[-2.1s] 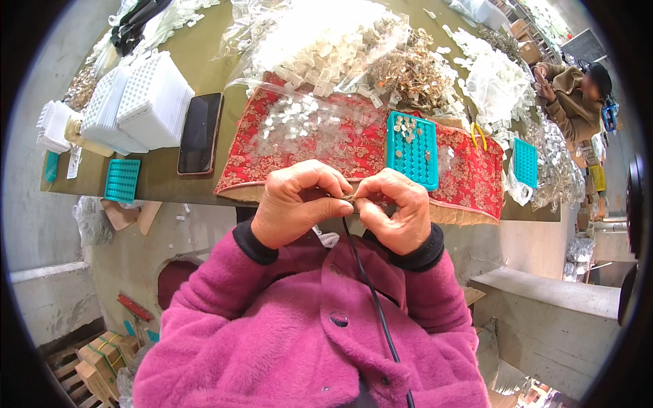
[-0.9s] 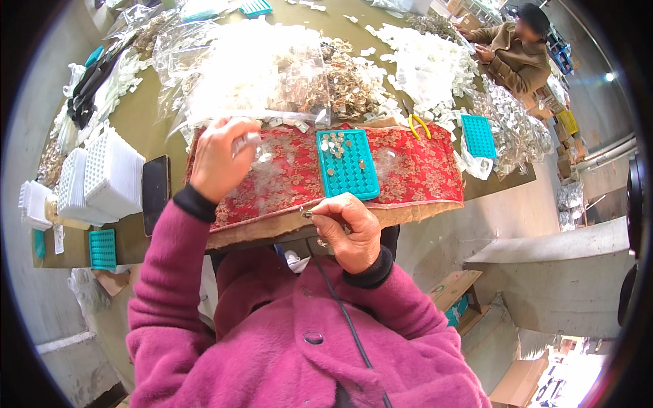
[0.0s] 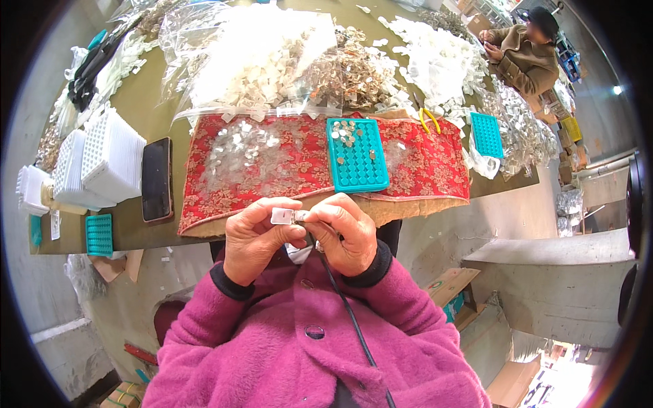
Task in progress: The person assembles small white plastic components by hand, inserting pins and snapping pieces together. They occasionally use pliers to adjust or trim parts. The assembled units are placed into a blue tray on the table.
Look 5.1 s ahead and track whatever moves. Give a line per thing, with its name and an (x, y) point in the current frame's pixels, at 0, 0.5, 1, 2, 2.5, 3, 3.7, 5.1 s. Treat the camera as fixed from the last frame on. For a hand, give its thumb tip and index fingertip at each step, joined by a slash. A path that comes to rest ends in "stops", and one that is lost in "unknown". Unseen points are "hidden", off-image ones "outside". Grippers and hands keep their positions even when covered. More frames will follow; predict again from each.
small white plastic tag card: (283, 216) (282, 213) (295, 230) (276, 202) (292, 201) (302, 187) (299, 201) (295, 194)
small metal dangling earrings: (302, 216) (305, 214) (318, 234) (303, 219) (302, 216) (310, 203) (307, 214) (305, 225)
left hand: (297, 229)/(295, 205) (300, 222)/(297, 199) (304, 230)/(307, 215) (289, 214)/(293, 200) (300, 220)/(305, 204) (313, 211)/(316, 193) (308, 224)/(311, 204) (294, 214)/(308, 204)
right hand: (309, 224)/(310, 214) (318, 221)/(322, 214) (315, 222)/(320, 220) (349, 158)/(354, 157) (376, 160)/(375, 150) (369, 169)/(369, 158) (319, 215)/(320, 216) (367, 158)/(370, 151)

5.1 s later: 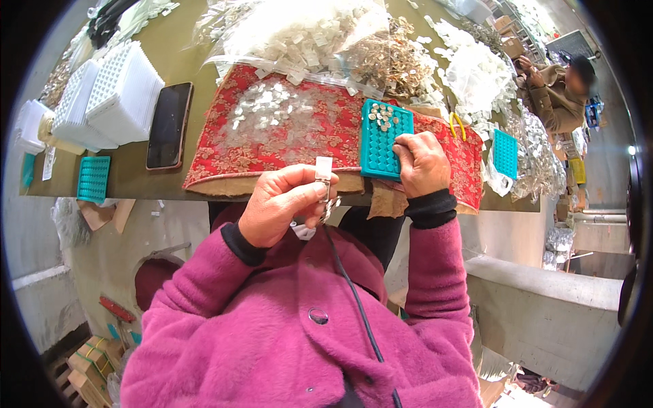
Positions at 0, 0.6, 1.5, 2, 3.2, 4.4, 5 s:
small white plastic tag card: (323, 166) (328, 166) (331, 187) (313, 188) hidden (306, 187) (318, 193)
small metal dangling earrings: (328, 201) (331, 187) (331, 203) (314, 213) (338, 211) (322, 213) (296, 220)
left hand: (319, 187)/(334, 179) (322, 194)/(336, 176) (322, 218)/(332, 199) (313, 209)/(322, 181) (338, 218)/(347, 199) (304, 198)/(306, 179) (309, 192)/(318, 176)
right hand: (396, 147)/(401, 141) (343, 204)/(343, 189) (337, 204)/(342, 180) (330, 201)/(315, 207) (346, 209)/(341, 213) (421, 182)/(425, 177) (344, 202)/(348, 192)

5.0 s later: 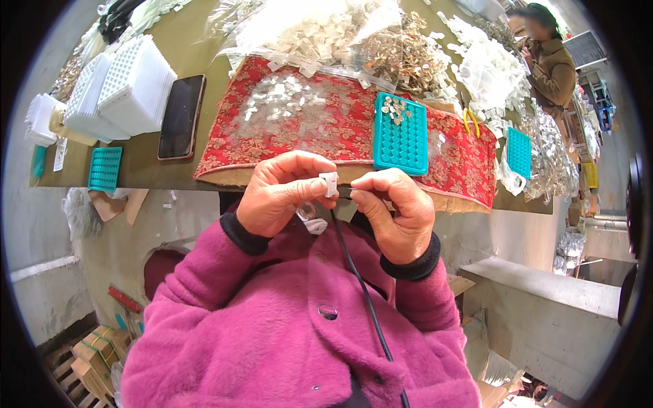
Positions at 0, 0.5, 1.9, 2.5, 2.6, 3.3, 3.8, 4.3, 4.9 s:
translucent white plastic bag: (486, 74) (486, 74) (486, 74) (486, 74) (486, 74) (484, 80) (479, 89) (471, 88) (477, 86)
left hand: (320, 183)/(329, 167) (324, 192)/(331, 179) outside (549, 184)/(578, 178) unknown
right hand: (356, 194)/(359, 184) (346, 195)/(347, 190) (425, 165)/(428, 169) (422, 166)/(425, 168) (424, 164)/(425, 166) (474, 102)/(479, 87) (468, 126)/(466, 114) (470, 95)/(469, 97) (486, 91)/(487, 85)

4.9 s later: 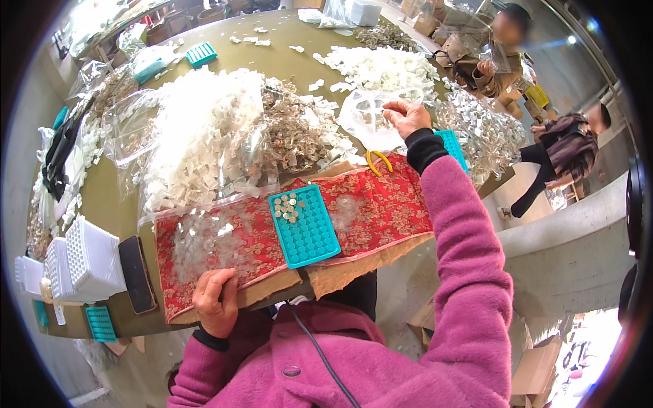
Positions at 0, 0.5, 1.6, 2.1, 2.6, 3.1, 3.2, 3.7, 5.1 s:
wire-tied bunch of metal pieces: hidden (397, 101) (420, 99) (433, 107) (449, 102) (320, 254) (286, 295) (315, 330) (308, 327)
left hand: (231, 278)/(230, 273) (231, 277)/(230, 272) (231, 277)/(230, 272) (230, 276)/(230, 272) (231, 277)/(231, 272) (260, 294)/(254, 275) (284, 305)/(278, 279) (292, 315)/(293, 310) (300, 314)/(300, 310)
right hand: (384, 113)/(383, 107) (398, 99)/(392, 93) (424, 96)/(419, 98) (436, 103)/(431, 102) (461, 109)/(459, 103) (381, 212)/(373, 225) (346, 266)/(332, 283) (366, 287)/(336, 303) (307, 310)/(302, 311)

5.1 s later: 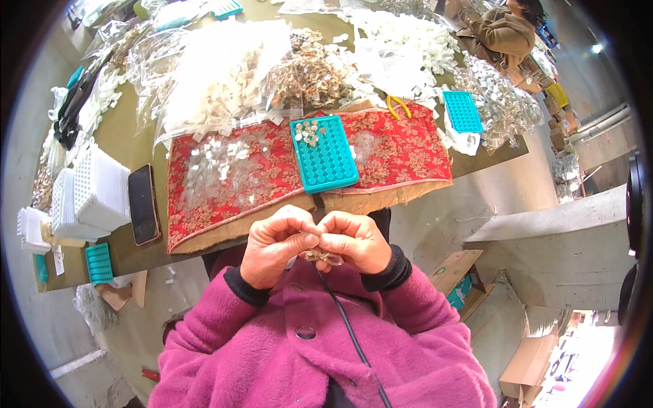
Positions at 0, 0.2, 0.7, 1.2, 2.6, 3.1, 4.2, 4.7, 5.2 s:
yellow-handled pliers: (394, 102) (394, 102) (392, 102) (400, 174) (318, 247) (322, 249) (329, 260) (340, 267) (367, 281)
wire-tied bunch of metal pieces: (319, 255) (301, 243) (280, 258) (282, 247) (278, 261) (283, 263) (290, 270) (293, 281) (308, 291)
left hand: (312, 239)/(313, 232) (293, 227)/(293, 222) (283, 232)/(282, 226) (287, 219)/(293, 216) (285, 243)/(287, 238) (291, 244)/(292, 243) (294, 255)/(300, 253) (295, 265)/(306, 267) (313, 280)/(323, 282)
right hand: (320, 235)/(314, 238) (371, 161)/(372, 163) (401, 102)/(405, 102) (417, 158)/(421, 180) (320, 257)/(326, 249) (330, 255)/(332, 249) (324, 275)/(321, 244) (335, 281)/(333, 263) (366, 290)/(358, 284)

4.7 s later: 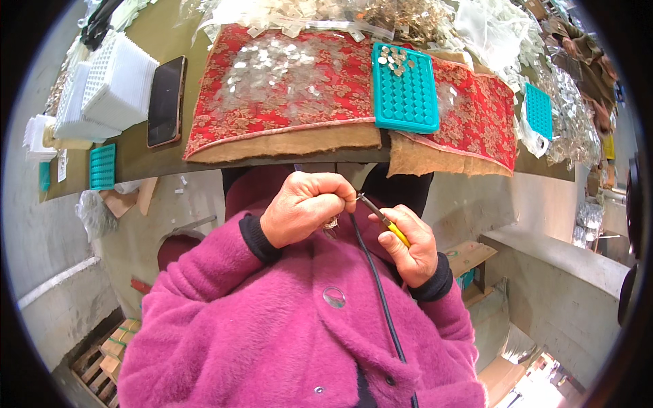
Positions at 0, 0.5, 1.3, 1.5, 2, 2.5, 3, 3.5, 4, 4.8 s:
yellow-handled pliers: (387, 221) (411, 247) (489, 196) (408, 213) (393, 215) (392, 224) (517, 228) (517, 156) (518, 146) (518, 130)
wire-tied bunch of metal pieces: (331, 223) (343, 239) (328, 214) (336, 217) (337, 223) (333, 224) (291, 211) (322, 215) (354, 178) hidden
left hand: (338, 205)/(350, 211) (352, 228)/(363, 234) (340, 197)/(354, 200) (349, 194)/(360, 197) (352, 199)/(366, 200) (337, 206)/(355, 210) (302, 195)/(318, 202) (335, 193)/(345, 197) (362, 148)/(373, 151) (374, 140)/(367, 121)
right hand: (376, 237)/(378, 214) (405, 256)/(395, 246) (472, 204)/(478, 180) (402, 227)/(402, 194) (383, 229)/(388, 194) (385, 239)/(386, 213) (506, 231)/(500, 221) (501, 156)/(514, 143) (469, 109)/(480, 97) (360, 155)/(370, 144)

